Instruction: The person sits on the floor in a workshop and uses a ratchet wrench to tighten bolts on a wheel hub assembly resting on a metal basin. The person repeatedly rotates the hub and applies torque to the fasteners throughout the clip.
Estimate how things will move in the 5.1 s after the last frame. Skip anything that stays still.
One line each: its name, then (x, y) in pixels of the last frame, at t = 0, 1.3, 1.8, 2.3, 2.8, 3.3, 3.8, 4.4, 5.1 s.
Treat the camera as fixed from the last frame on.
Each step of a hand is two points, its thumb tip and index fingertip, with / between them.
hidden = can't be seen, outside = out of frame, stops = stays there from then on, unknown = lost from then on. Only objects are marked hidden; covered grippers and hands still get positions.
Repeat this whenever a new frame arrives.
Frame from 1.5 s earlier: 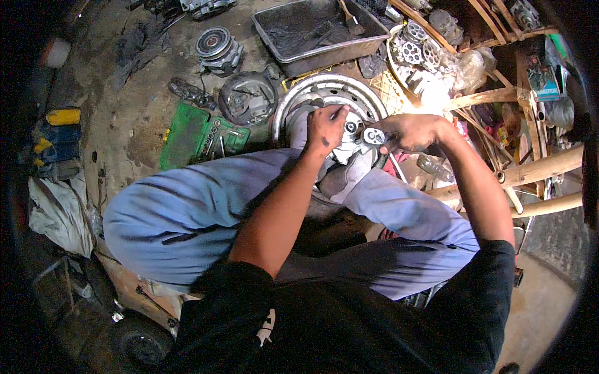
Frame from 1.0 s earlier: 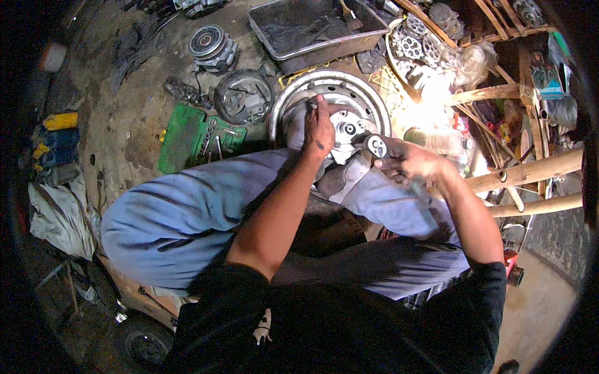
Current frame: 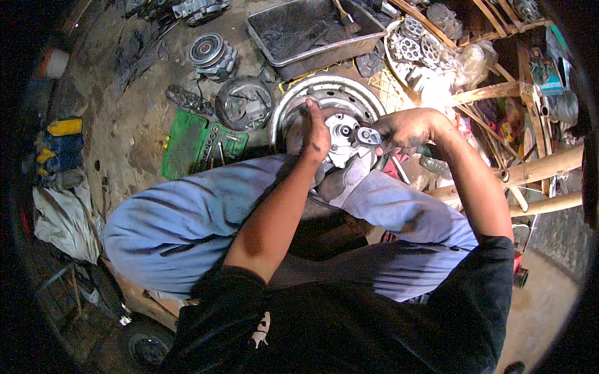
chrome ratchet wrench with dark grip: (397, 143) (353, 210) (362, 212) (382, 212) (384, 212) (353, 211) (339, 207) (313, 200) (323, 201)
silver metal hub assembly: (343, 137) (335, 150) (337, 153) (341, 151) (340, 138) (338, 142) (340, 141) (339, 141) (333, 139)
left hand: (307, 97)/(347, 111) (353, 144)/(345, 130) (341, 131)/(345, 127) (349, 159)/(350, 135) (351, 138)/(343, 118) (341, 109)/(334, 118) (336, 108)/(339, 118) (333, 109)/(343, 111) (327, 185)/(319, 174)
right hand: (383, 153)/(372, 143) (360, 169)/(351, 179) (376, 174)/(366, 182) (408, 177)/(393, 181) (407, 177)/(395, 184) (365, 178)/(354, 186) (345, 172)/(337, 179) (337, 163)/(325, 174) (336, 170)/(329, 174)

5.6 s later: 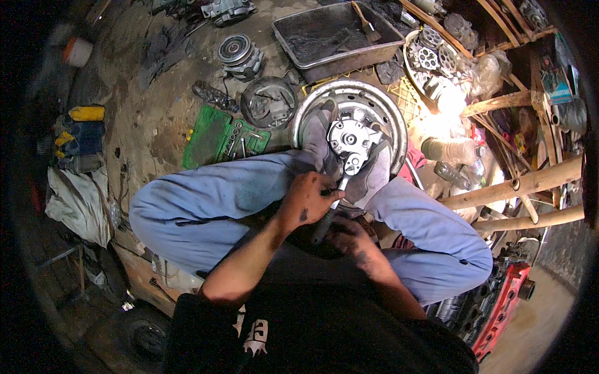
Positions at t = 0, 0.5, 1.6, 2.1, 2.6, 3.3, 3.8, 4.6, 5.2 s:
chrome ratchet wrench with dark grip: (337, 198) (338, 199) (357, 206) (366, 206) (378, 200) (363, 196) (405, 116) (402, 136) (357, 203)
left hand: (341, 194)/(332, 187) (352, 190)/(344, 179) (379, 180)/(373, 191) (383, 178)/(378, 186) (389, 173)/(387, 179) (351, 140)/(340, 148) (357, 164)/(343, 117) (343, 164)/(348, 113) (353, 170)/(350, 180)
right hand: (337, 235)/(328, 223) (314, 219)/(315, 223) (330, 248)/(339, 230) (343, 255)/(347, 234) (362, 235)/(364, 219) (346, 218)/(349, 226) (392, 112)/(386, 122) (389, 145)/(398, 140) (355, 215)/(349, 227)

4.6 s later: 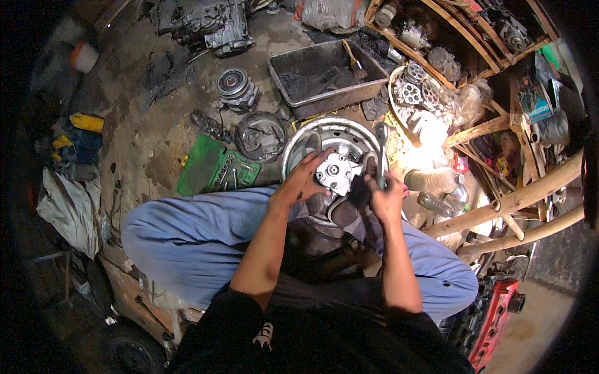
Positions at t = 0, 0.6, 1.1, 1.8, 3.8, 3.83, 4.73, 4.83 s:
chrome ratchet wrench with dark grip: (382, 168) (339, 231) (332, 230) (321, 216) (355, 230) (356, 230) (355, 205) (350, 216)
left hand: (326, 196)/(332, 149) (335, 201)/(332, 211) (335, 210)/(330, 211) (333, 197)/(326, 196) (367, 203)/(364, 211) (368, 202)/(367, 210) (336, 170)/(334, 161) (332, 172)/(332, 160)
right hand: (369, 178)/(378, 173) (337, 242)/(332, 254) (328, 242)/(322, 243) (318, 226)/(302, 234) (345, 256)/(340, 249) (346, 256)/(343, 248) (352, 219)/(356, 219) (350, 224)/(347, 230)

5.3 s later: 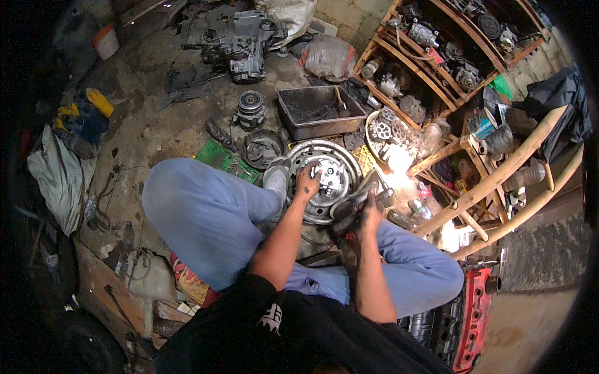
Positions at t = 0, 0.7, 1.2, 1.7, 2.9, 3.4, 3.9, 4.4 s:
chrome ratchet wrench with dark grip: (363, 205) (345, 192) (345, 196) (359, 209) (335, 221) stops
left hand: (319, 171)/(316, 164) (316, 161)/(314, 165) (317, 166)/(313, 171) (326, 163)/(326, 166) (326, 157)/(318, 176) (325, 157)/(324, 176) (330, 177)/(325, 195) (341, 200)/(334, 208)
right hand: (371, 191)/(366, 198) (337, 177)/(342, 184) (337, 182)/(342, 190) (361, 191)/(356, 195) (338, 201)/(334, 210) (336, 204)/(329, 207) (338, 205)/(331, 214) (332, 221)/(325, 232)

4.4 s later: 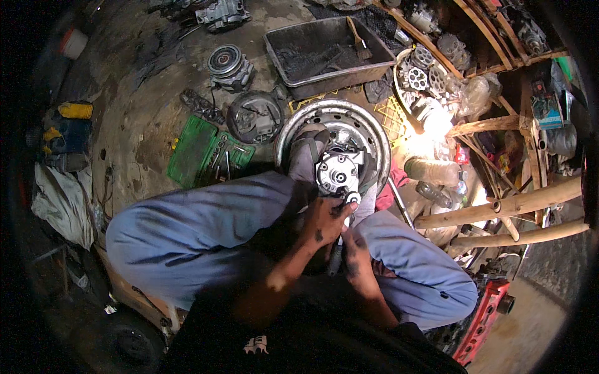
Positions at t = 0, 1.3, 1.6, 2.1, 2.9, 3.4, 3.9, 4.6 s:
chrome ratchet wrench with dark grip: (343, 232) (363, 239) (368, 238) (366, 232) (369, 226) (379, 218) (380, 216) (370, 212)
silver metal hub assembly: (338, 173) (338, 173) (338, 173) (338, 173) (333, 174) (334, 172) (333, 172) (344, 156)
left hand: (356, 206)/(347, 209) (376, 214)/(379, 219) (380, 212)/(376, 217) (365, 203)/(362, 213) (366, 154)/(360, 148) (367, 141)/(363, 145) (368, 141)/(359, 147) (345, 137)/(339, 139)
right hand: (343, 229)/(335, 239) (351, 269)/(352, 261) (361, 268)/(364, 258) (365, 248)/(362, 251) (418, 261)/(397, 252) (439, 253)/(423, 239) (436, 238)/(421, 231) (356, 218)/(352, 223)

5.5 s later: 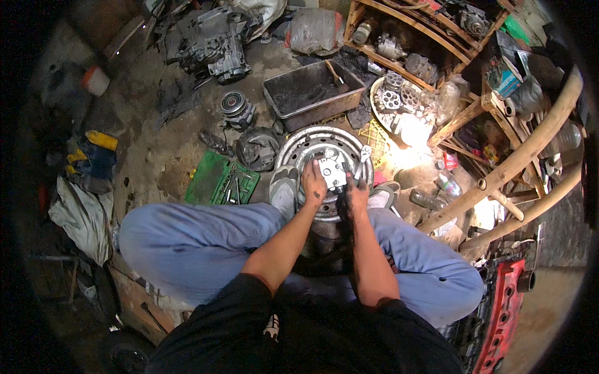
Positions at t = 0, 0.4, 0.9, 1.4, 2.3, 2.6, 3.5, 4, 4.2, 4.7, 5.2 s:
chrome ratchet wrench with dark grip: (359, 176) (334, 200) (330, 219) (302, 214) (301, 211) (293, 210) (300, 219) (312, 220) (312, 223) (317, 228) (329, 229)
silver metal hub assembly: (331, 173) (320, 172) stops
left hand: (314, 161)/(317, 160) (322, 146)/(324, 155) (321, 150)/(325, 156) (306, 176)/(311, 166) (303, 181)/(310, 167) (308, 178)/(313, 167) (306, 183)/(308, 173) (317, 194)/(316, 198) (323, 196)/(316, 205) (330, 203)/(322, 207) (338, 209)/(334, 213)
right hand: (348, 174)/(348, 176) (323, 202)/(329, 200) (327, 223)/(323, 233) (297, 219)/(296, 223) (292, 216)/(292, 221) (290, 213)/(286, 222) (298, 221)/(295, 231) (301, 241)/(299, 243) (299, 248)/(301, 251) (308, 257)/(307, 253) (325, 259)/(329, 250)

